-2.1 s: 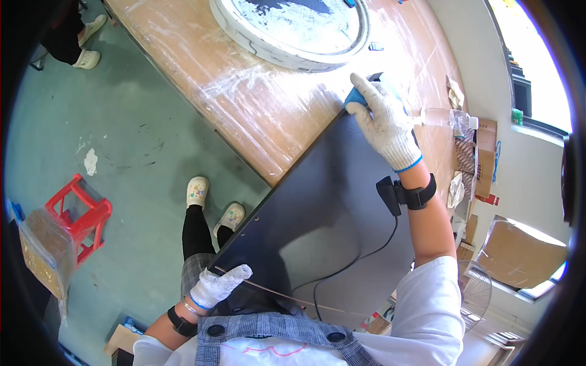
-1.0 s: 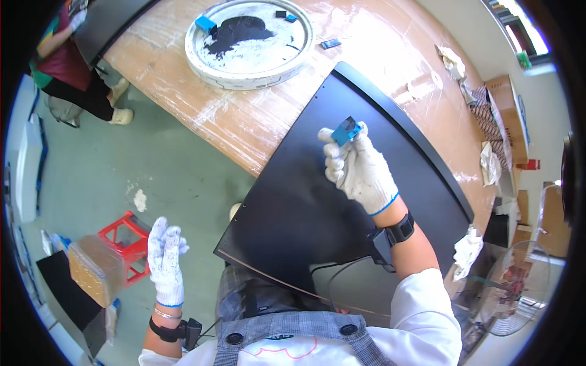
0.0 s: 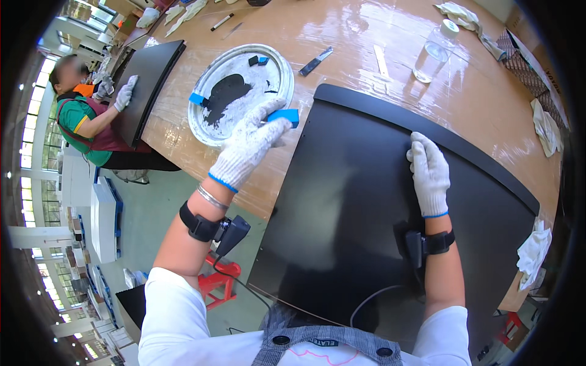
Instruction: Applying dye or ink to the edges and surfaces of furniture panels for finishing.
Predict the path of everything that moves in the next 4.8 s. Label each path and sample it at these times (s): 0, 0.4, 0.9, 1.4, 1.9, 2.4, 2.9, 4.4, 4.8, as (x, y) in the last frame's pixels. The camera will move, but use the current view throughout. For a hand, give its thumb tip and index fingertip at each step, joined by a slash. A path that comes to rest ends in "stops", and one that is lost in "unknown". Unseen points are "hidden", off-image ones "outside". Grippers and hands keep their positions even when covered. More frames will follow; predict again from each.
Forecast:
blue sponge ink applicator: (285, 117) (297, 100) (302, 99) (300, 104) (300, 103) (293, 103) (302, 104) (306, 90) (304, 96)
left hand: (288, 124)/(285, 102) (299, 104)/(288, 86) (302, 102)/(294, 85) (301, 103)/(293, 88) (300, 106)/(293, 90) (294, 114)/(284, 94) (302, 116)/(297, 99) (304, 85)/(311, 67) (298, 91)/(305, 74)

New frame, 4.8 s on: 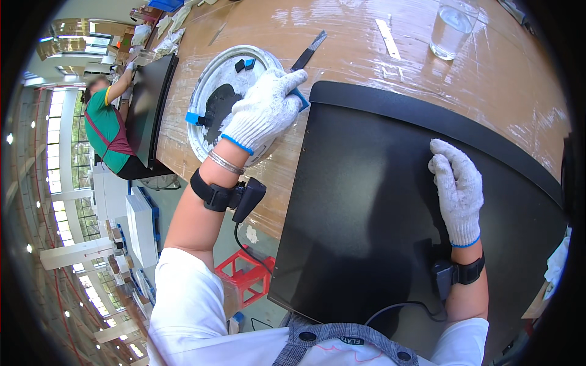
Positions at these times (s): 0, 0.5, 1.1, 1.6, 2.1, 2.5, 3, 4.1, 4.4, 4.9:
blue sponge ink applicator: (300, 100) (299, 93) (312, 75) (296, 128) (302, 235) (355, 271) (473, 168) (309, 108) (341, 113) (493, 162)
left hand: (292, 95)/(297, 73) (296, 94)/(299, 74) (306, 72)/(311, 53) (288, 133)/(284, 103) (274, 235)/(311, 225) (332, 267)/(362, 273) (320, 294)/(323, 277) (310, 294)/(326, 283) (310, 292)/(325, 280) (308, 285)/(315, 272)
right hand: (437, 160)/(436, 148) (436, 160)/(435, 148) (436, 160)/(435, 148) (435, 158)/(434, 144) (386, 223)/(381, 194) (355, 288)/(356, 255) (470, 183)/(483, 150) (316, 117)/(307, 96) (346, 123)/(342, 102) (490, 171)/(499, 148)

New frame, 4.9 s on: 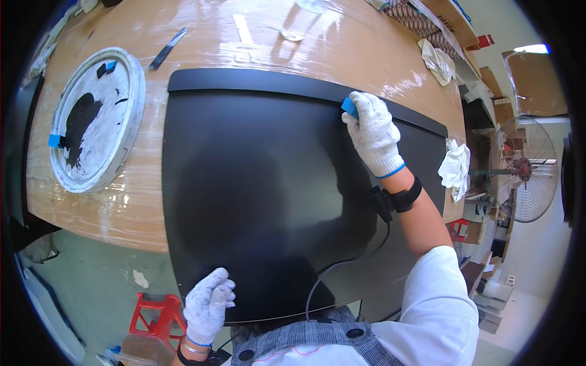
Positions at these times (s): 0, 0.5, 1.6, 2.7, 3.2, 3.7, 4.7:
blue sponge ink applicator: (350, 107) (418, 126) (441, 173) (446, 156) (440, 155) (388, 132) (419, 143)
left hand: (222, 286)/(220, 273) (301, 277)/(291, 267) (234, 313)/(243, 308) (219, 271)/(199, 261) (224, 273)/(208, 262) (236, 271)/(218, 260) (232, 270)/(215, 260)
right hand: (348, 116)/(354, 94) (416, 131)/(425, 119) (446, 175)/(443, 167) (445, 158)/(451, 151) (436, 157)/(445, 147) (384, 139)/(396, 121) (414, 146)/(427, 135)

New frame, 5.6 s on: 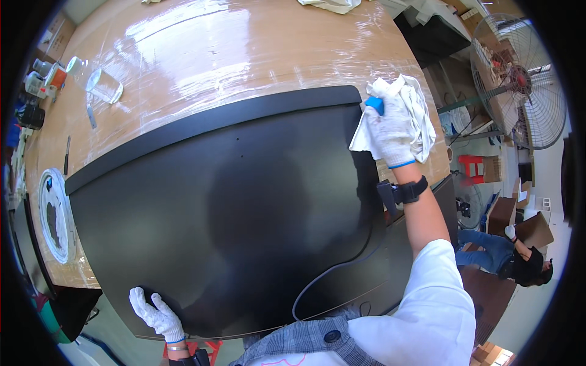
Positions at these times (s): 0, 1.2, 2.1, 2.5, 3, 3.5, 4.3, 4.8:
blue sponge ink applicator: (374, 105) (364, 94) (369, 91) (372, 94) (363, 80) (356, 77) (350, 78) (316, 80)
left hand: (152, 297)/(138, 289) (173, 255)/(160, 239) (174, 249)/(165, 236) stops
right hand: (368, 107)/(379, 92) (361, 94)/(364, 78) (367, 90)/(363, 82) (372, 93)/(371, 84) (362, 79)/(363, 67) (352, 75)/(350, 63) (351, 76)/(348, 62) (318, 77)/(314, 64)

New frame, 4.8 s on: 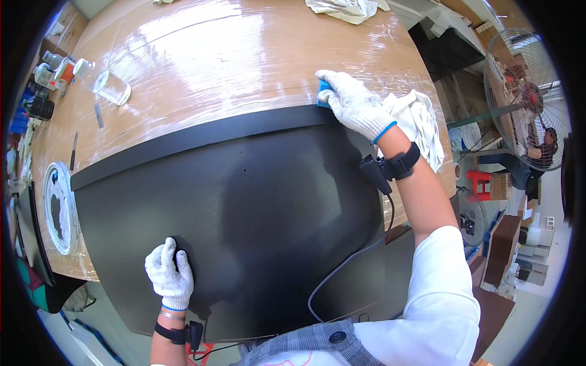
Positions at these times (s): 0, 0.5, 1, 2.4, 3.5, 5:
blue sponge ink applicator: (324, 93) (277, 96) (234, 102) (112, 144) (75, 164) (332, 124)
left hand: (178, 253)/(169, 239) (180, 253)/(171, 239) (170, 269)/(164, 260) (119, 279)/(128, 277) (118, 279)/(125, 272) (118, 270)/(123, 266)
right hand: (327, 91)/(323, 77) (281, 98)/(280, 78) (236, 103)/(237, 86) (112, 144)/(108, 129) (74, 163)/(68, 152) (336, 119)/(339, 113)

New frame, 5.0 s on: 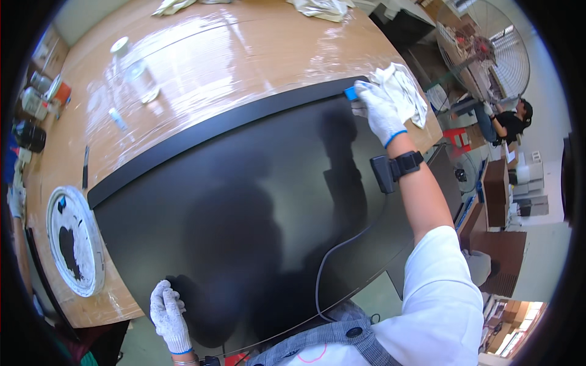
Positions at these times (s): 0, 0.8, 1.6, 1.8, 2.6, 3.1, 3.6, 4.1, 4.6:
blue sponge ink applicator: (352, 93) (370, 89) (371, 79) (375, 53) (369, 88) (368, 90) (376, 109) (391, 126) (398, 144)
large white rag: (403, 93) (403, 93) (403, 91) (402, 80) (393, 80) stops
left hand: (167, 288)/(170, 282) (275, 216)/(267, 192) stops
right hand: (356, 88)/(353, 86) (369, 87)/(370, 84) (375, 75)/(370, 75) (385, 55)/(379, 53) (368, 87)/(369, 79) (368, 88)/(367, 82) (374, 105)/(372, 100) (391, 126)/(388, 118) (400, 148)/(398, 136)

